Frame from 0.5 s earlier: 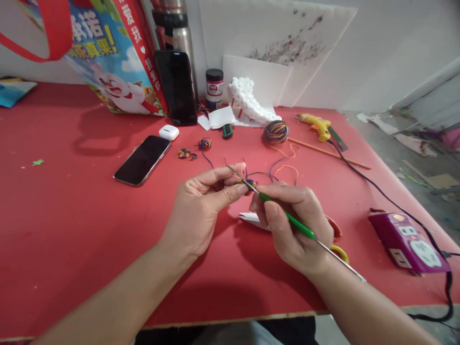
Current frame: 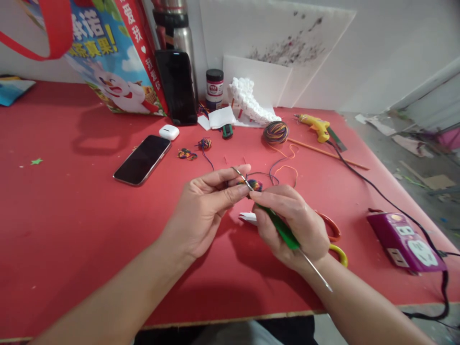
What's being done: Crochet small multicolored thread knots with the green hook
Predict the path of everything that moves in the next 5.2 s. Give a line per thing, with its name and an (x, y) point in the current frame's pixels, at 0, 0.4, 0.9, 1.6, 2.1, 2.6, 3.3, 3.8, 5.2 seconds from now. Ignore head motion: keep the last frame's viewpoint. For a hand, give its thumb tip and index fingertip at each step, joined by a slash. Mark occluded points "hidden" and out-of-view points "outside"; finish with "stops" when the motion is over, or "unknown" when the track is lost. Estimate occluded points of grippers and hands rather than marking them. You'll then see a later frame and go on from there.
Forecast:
green-handled crochet hook: (277, 223) (279, 209) (272, 214) (270, 211) (278, 212) (282, 216) (273, 224) (281, 210) (298, 211)
small multicolored crochet piece with working thread: (253, 186) (246, 188) (248, 184) (245, 182) (238, 183) (245, 188) (247, 187) (238, 186) (232, 193)
left hand: (257, 186)/(249, 169) (250, 186)/(245, 167) (257, 184)/(246, 165) (253, 180)/(243, 159) (242, 181)/(235, 159) (252, 187)/(245, 166) (258, 187)/(248, 168) (244, 183)/(240, 162) (235, 190)/(254, 171)
right hand: (254, 211)/(244, 198) (262, 206)/(255, 189) (251, 207)/(248, 190) (251, 204)/(247, 189) (254, 206)/(245, 192) (257, 207)/(245, 197) (249, 211)/(238, 187) (262, 203)/(249, 191) (274, 203)/(260, 202)

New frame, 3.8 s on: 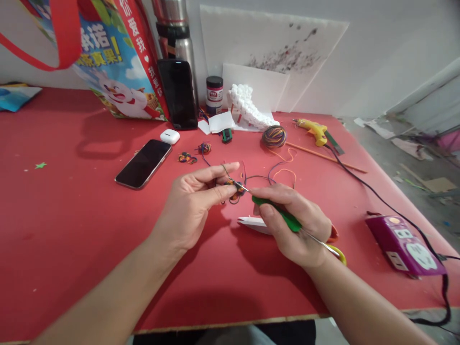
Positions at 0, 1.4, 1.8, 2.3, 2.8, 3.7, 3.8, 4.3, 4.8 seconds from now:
green-handled crochet hook: (278, 213) (295, 214) (300, 208) (297, 207) (293, 205) (294, 200) (294, 207) (294, 203) (293, 218)
small multicolored crochet piece with working thread: (236, 190) (231, 196) (229, 211) (231, 205) (229, 205) (232, 203) (233, 200) (231, 209) (232, 201)
left hand: (242, 187)/(239, 166) (234, 194)/(252, 175) (231, 211)/(263, 196) (237, 210)/(255, 210) (234, 205)/(254, 210) (237, 200)/(256, 211) (234, 198)/(257, 202) (235, 205)/(251, 218) (233, 197)/(258, 189)
right hand: (260, 206)/(247, 194) (271, 206)/(258, 205) (274, 200)/(268, 205) (269, 200)/(266, 206) (267, 197)/(262, 208) (271, 191)/(264, 200) (267, 197)/(260, 205) (267, 195)/(267, 210) (267, 209)/(258, 216)

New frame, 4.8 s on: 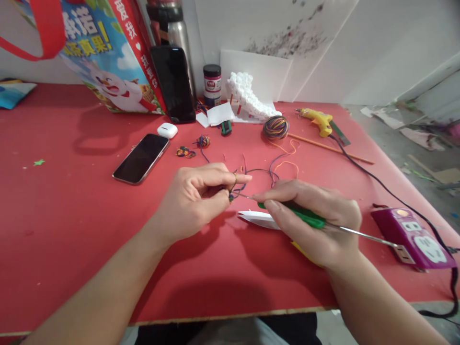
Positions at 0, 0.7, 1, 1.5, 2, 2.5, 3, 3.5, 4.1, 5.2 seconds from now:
green-handled crochet hook: (293, 212) (295, 199) (296, 202) (293, 204) (299, 201) (299, 195) (298, 201) (295, 205) (297, 190) (290, 214)
left hand: (230, 191)/(256, 182) (230, 187)/(259, 181) (230, 190)/(256, 177) (229, 187)/(253, 176) (234, 188)/(256, 183) (236, 191)/(261, 189) (234, 189)/(256, 180) (233, 191)/(259, 187) (237, 191)/(260, 194) (234, 184)/(246, 167)
right hand: (266, 202)/(256, 210) (264, 191)/(265, 201) (264, 193)/(264, 204) (261, 195)/(259, 200) (266, 191)/(267, 202) (267, 184)/(269, 201) (266, 190)/(267, 205) (262, 193)/(262, 206) (272, 175)/(267, 195) (257, 202)/(250, 209)

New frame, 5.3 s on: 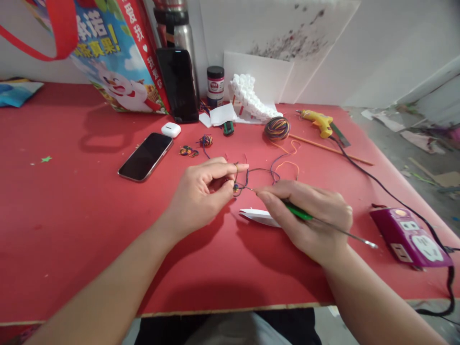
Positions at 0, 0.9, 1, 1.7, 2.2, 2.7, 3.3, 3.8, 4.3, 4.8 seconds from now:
green-handled crochet hook: (290, 208) (298, 193) (298, 196) (288, 212) (283, 212) (282, 206) (279, 188) (253, 201) (258, 200) (250, 203)
small multicolored crochet piece with working thread: (235, 189) (239, 186) (241, 185) (243, 182) (243, 185) (243, 179) (229, 175) (226, 179) (221, 180) (228, 183)
left hand: (236, 182)/(251, 173) (242, 180)/(250, 159) (244, 181)/(249, 156) (250, 178)/(245, 146) (248, 180)/(246, 146) (245, 178)/(243, 147) (234, 171)/(230, 136) (233, 168)/(227, 142) (228, 165)/(227, 137) (237, 167)/(232, 142)
right hand: (261, 194)/(255, 203) (273, 183)/(264, 188) (273, 186)/(264, 188) (264, 202)/(247, 186) (263, 202)/(249, 193) (260, 198)/(250, 187) (246, 181)/(242, 176) (236, 188)/(225, 177) (240, 193)/(230, 184) (234, 189)/(223, 174)

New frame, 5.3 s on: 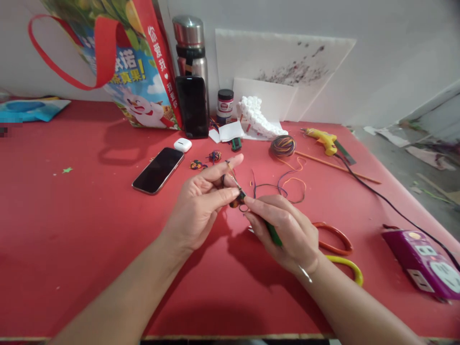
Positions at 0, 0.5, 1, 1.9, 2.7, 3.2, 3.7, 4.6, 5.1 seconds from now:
green-handled crochet hook: (268, 227) (268, 228) (276, 220) (288, 216) (300, 216) (301, 216) (304, 214) (297, 201) (291, 202)
small multicolored crochet piece with working thread: (238, 198) (245, 200) (240, 200) (234, 197) (233, 202) (231, 207) (230, 212) (251, 200) (245, 199)
left hand: (248, 190)/(247, 158) (247, 193)/(250, 163) (247, 194)/(253, 163) (241, 189)/(250, 159) (240, 193)/(245, 187) (241, 199)/(255, 177) (239, 208)/(261, 189) (258, 196)/(260, 168) (249, 190)/(260, 172)
right hand: (249, 211)/(243, 201) (246, 217)/(234, 205) (253, 213)/(246, 202) (261, 213)/(256, 202) (266, 213)/(262, 212) (269, 215)/(264, 213) (270, 217)/(265, 217) (280, 194)/(272, 190) (274, 194)/(266, 190)

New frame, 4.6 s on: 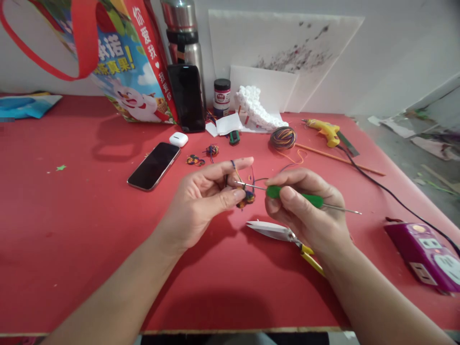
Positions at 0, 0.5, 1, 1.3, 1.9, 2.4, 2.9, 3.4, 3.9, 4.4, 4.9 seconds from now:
green-handled crochet hook: (295, 196) (288, 198) (284, 198) (284, 197) (284, 198) (284, 199) (274, 209) (276, 210) (290, 204) (305, 201) (306, 198)
small multicolored crochet piece with working thread: (246, 196) (240, 195) (241, 190) (245, 189) (245, 188) (244, 187) (245, 189) (240, 188) (238, 188) (234, 200) (241, 203)
left hand: (253, 191)/(255, 162) (244, 185)/(255, 165) (255, 191)/(254, 160) (259, 195)/(257, 158) (258, 193)/(257, 159) (255, 189)/(253, 160) (255, 184)/(242, 158) (244, 183)/(239, 158) (242, 185)/(240, 157) (241, 195)/(249, 171) (248, 199)/(254, 174)
right hand: (277, 189)/(268, 185) (270, 189)/(262, 185) (269, 191)/(257, 183) (268, 190)/(258, 182) (267, 192)/(263, 183) (267, 192)/(261, 183) (255, 203)/(243, 189) (256, 209)/(249, 185) (267, 202)/(257, 188) (280, 198)/(270, 195) (288, 194)/(277, 189)

